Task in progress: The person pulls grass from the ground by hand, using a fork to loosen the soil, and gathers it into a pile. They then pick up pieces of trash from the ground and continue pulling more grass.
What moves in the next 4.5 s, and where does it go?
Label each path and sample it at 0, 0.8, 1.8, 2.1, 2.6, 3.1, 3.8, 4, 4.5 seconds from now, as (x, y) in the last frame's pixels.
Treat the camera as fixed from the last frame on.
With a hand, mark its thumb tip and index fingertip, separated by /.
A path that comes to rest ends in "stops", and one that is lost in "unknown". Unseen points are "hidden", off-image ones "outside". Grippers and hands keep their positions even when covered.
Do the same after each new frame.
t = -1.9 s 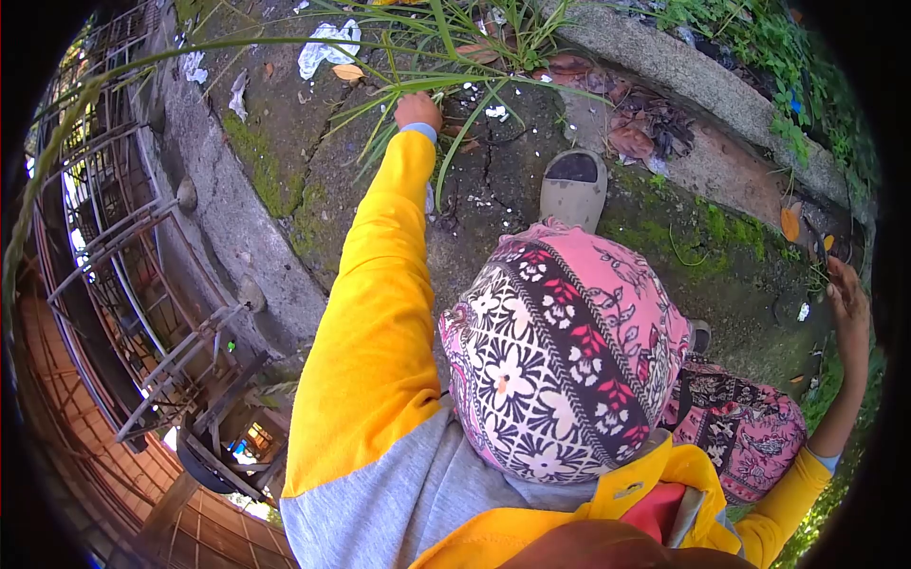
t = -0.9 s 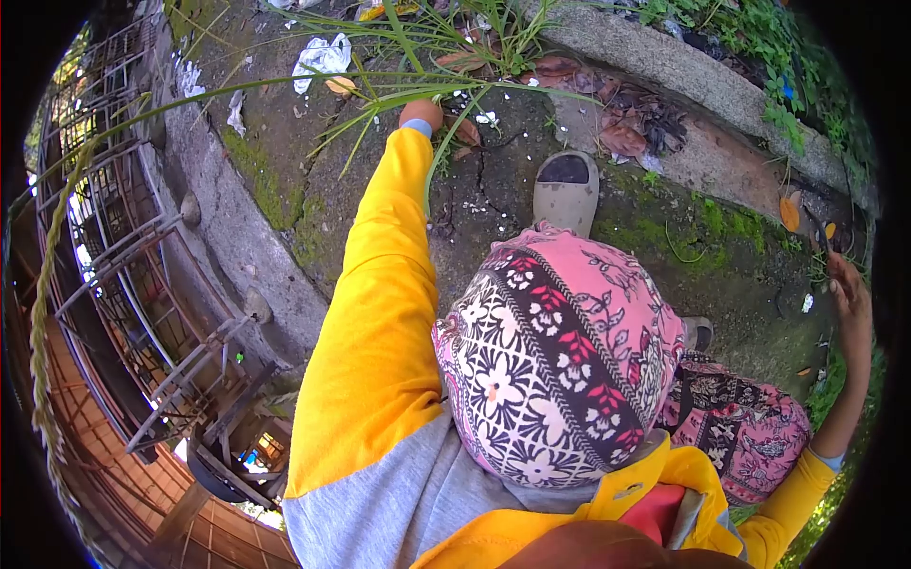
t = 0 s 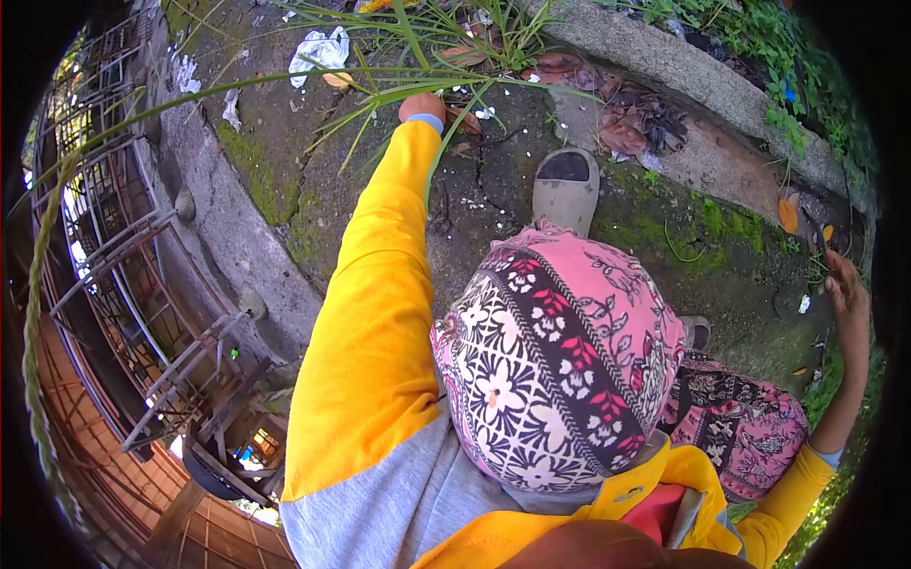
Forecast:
bundle of long green grass: (413, 85) (412, 83) (442, 30) (416, 68) (415, 121) (408, 124) (390, 124) (416, 139) (486, 146)
left hand: (434, 104)/(428, 102) (435, 107)/(431, 100) (513, 62)/(507, 55) (508, 63)/(503, 63) (510, 73)/(505, 69) (492, 88)/(485, 84) (466, 90)/(462, 88) (489, 107)/(484, 102) (499, 100)/(496, 97)
right hand: (832, 281)/(833, 254) (834, 286)/(835, 260) (835, 291)/(836, 267) (832, 292)/(832, 271) (782, 266)/(778, 251) (617, 152)/(611, 154) (597, 109)/(591, 107) (552, 108)/(544, 111) (503, 60)/(498, 67)

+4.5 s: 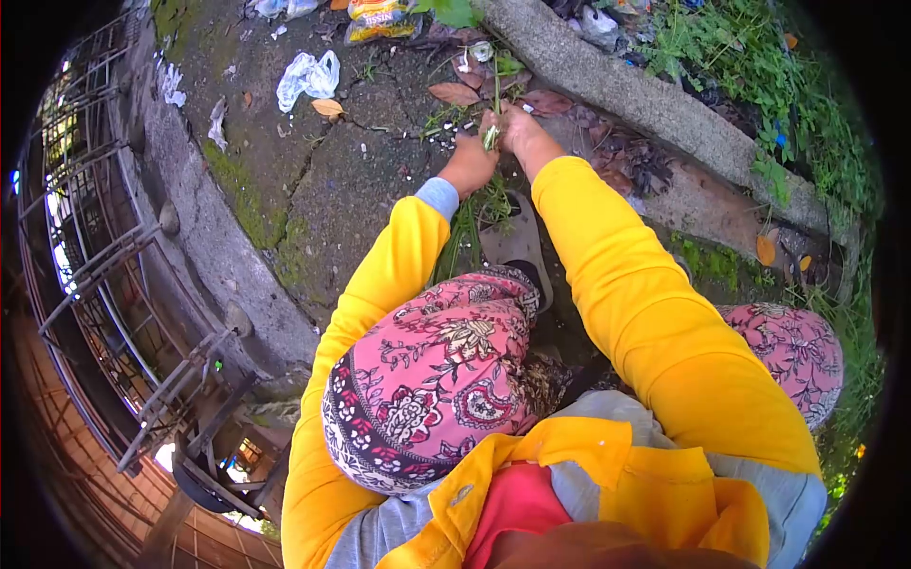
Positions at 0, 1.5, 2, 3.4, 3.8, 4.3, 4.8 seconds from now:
bundle of long green grass: (475, 192) (489, 182) (472, 185) (473, 184) (478, 178) (494, 190) (495, 197)
left hand: (492, 149)/(488, 143) (492, 163)/(492, 155) (484, 153)/(481, 150) (483, 126)/(495, 129) (489, 137)/(495, 140) (501, 141)/(493, 144) (505, 141)/(473, 143)

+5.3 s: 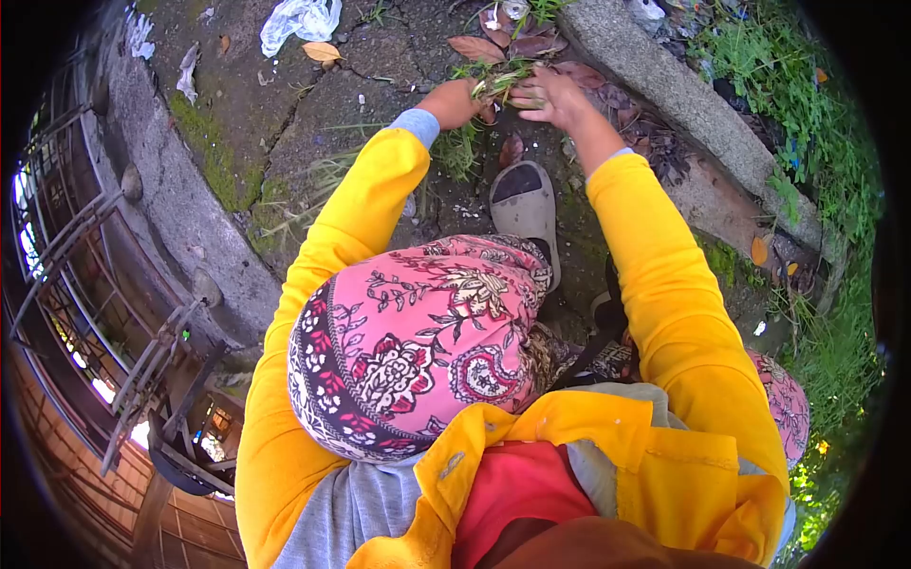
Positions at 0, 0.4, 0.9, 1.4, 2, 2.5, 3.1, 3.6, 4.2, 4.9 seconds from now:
bundle of long green grass: (458, 131) (436, 140) (436, 144) (438, 145) (435, 160) (440, 156) (442, 148) (440, 151) (435, 146) (428, 160)
small grass tuft: (547, 9) (547, 9) outside (535, 38) hidden hidden hidden hidden hidden hidden
left hand: (489, 107)/(482, 98) (493, 116)/(480, 106) (501, 119)/(490, 109) (499, 119)/(490, 109) (500, 124)/(496, 118) (510, 123)/(504, 121) (513, 138)/(497, 119) (505, 130)/(497, 120) (496, 125)/(492, 118) (490, 114)/(485, 111)
right hand: (538, 67)/(524, 79) (532, 51)/(523, 41) (535, 18)/(539, 12) (546, 83)/(552, 85) outside (485, 70)/(475, 47) outside (520, 9)/(523, 12) outside outside

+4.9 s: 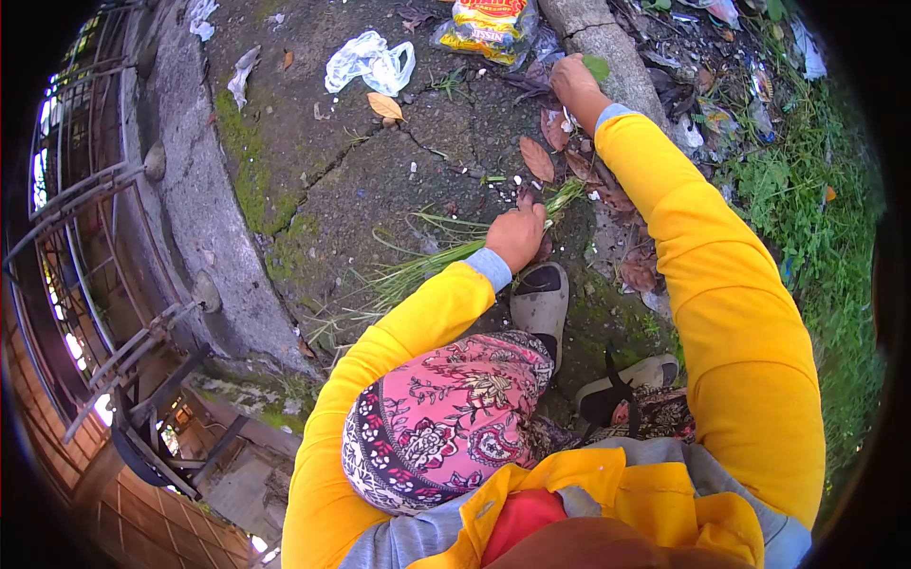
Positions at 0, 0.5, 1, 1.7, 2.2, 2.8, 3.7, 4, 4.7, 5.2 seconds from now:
bundle of long green grass: (470, 250) (470, 244) (466, 238) (460, 231) (455, 223) (452, 225) (510, 260) (530, 255) (514, 210) (467, 164)
broad-leaved green weed: (588, 68) (588, 137) hidden hidden hidden hidden hidden hidden hidden hidden
right hand: (561, 84)/(565, 81) (552, 151)/(556, 149) unknown

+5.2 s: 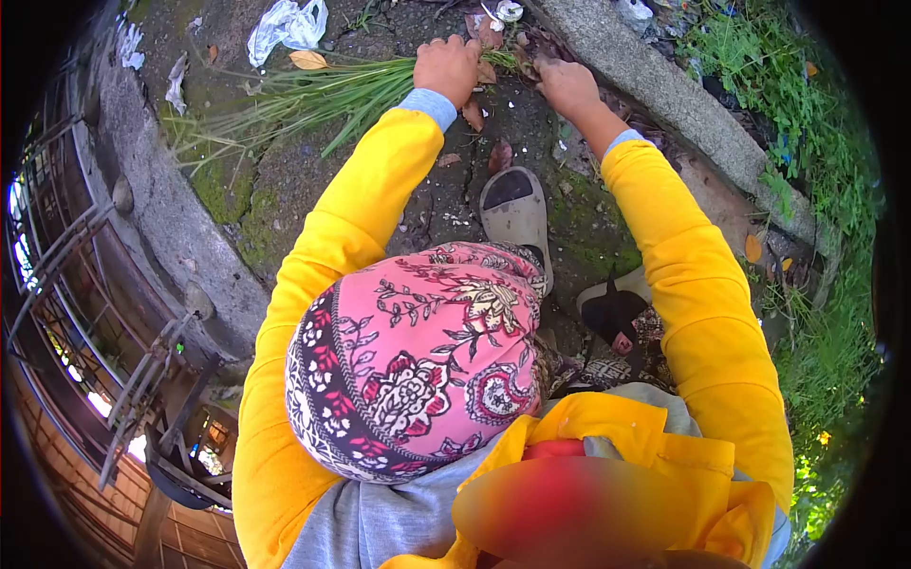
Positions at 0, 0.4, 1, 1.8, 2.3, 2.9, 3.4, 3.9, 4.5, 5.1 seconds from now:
bundle of long green grass: (391, 81) (387, 98) (385, 113) (411, 131) (432, 148) (438, 151) (467, 143) (478, 138) (462, 139) (441, 139)
left hand: (464, 60)/(467, 52) (462, 71)/(465, 58) (452, 82)/(461, 62) (474, 96)/(468, 81) (498, 129)/(500, 121) (503, 127)/(503, 117) (508, 126)/(508, 115) (497, 134)/(487, 104) (524, 128)/(511, 124) (509, 134)/(500, 127)
right hand: (543, 78)/(544, 73) (583, 134)/(576, 127) (580, 96)/(581, 97) (529, 75)/(519, 79) (526, 72)/(522, 77) (516, 71)/(515, 79) (514, 69)/(517, 78) (512, 70)/(509, 70) (525, 73)/(521, 77) (518, 76)/(513, 79)

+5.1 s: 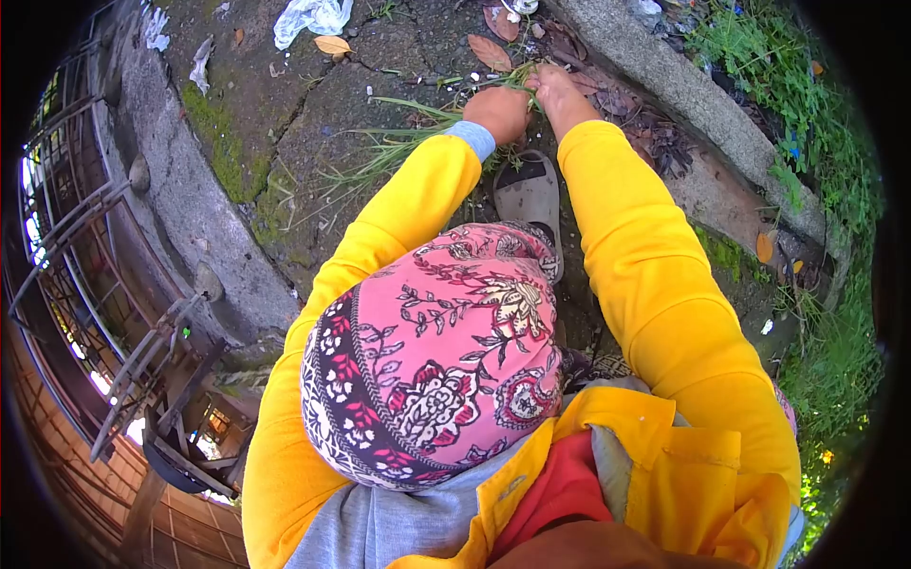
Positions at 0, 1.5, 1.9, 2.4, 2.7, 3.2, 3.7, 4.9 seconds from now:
bundle of long green grass: (458, 121) (506, 120) (495, 130) (367, 129) (362, 183) (391, 146) (327, 59) hidden
left hand: (524, 115)/(515, 110) (522, 113)/(511, 100) (508, 124)/(499, 110) (490, 98)/(467, 64) (450, 109)/(444, 101) (435, 118)/(434, 110) (403, 67)/(410, 55) unknown
right hand: (534, 66)/(529, 67) (530, 62)/(518, 64) (607, 103)/(599, 106) unknown

